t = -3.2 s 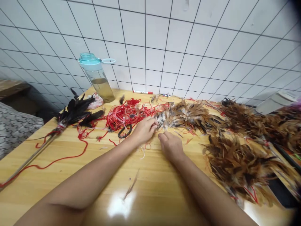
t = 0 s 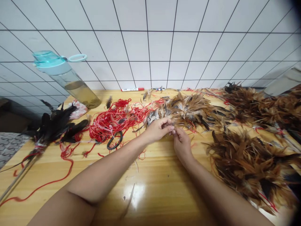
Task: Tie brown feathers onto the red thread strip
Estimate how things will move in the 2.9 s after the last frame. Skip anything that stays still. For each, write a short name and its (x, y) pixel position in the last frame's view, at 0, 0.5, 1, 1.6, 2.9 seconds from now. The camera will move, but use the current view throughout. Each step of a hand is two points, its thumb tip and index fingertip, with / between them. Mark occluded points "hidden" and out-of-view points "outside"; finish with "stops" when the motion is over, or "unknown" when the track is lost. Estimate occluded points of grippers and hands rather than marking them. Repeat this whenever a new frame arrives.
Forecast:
strip of brown and grey feathers: (186, 111) (191, 114) (193, 115) (191, 115) (189, 116)
left hand: (175, 127)/(172, 129) (174, 128)/(169, 128) (159, 127)/(159, 128) (157, 128)/(156, 129) (158, 137)/(159, 135)
right hand: (173, 130)/(171, 136) (171, 129)/(170, 134) (174, 127)/(171, 130) (173, 126)/(169, 130) (168, 130)/(166, 135)

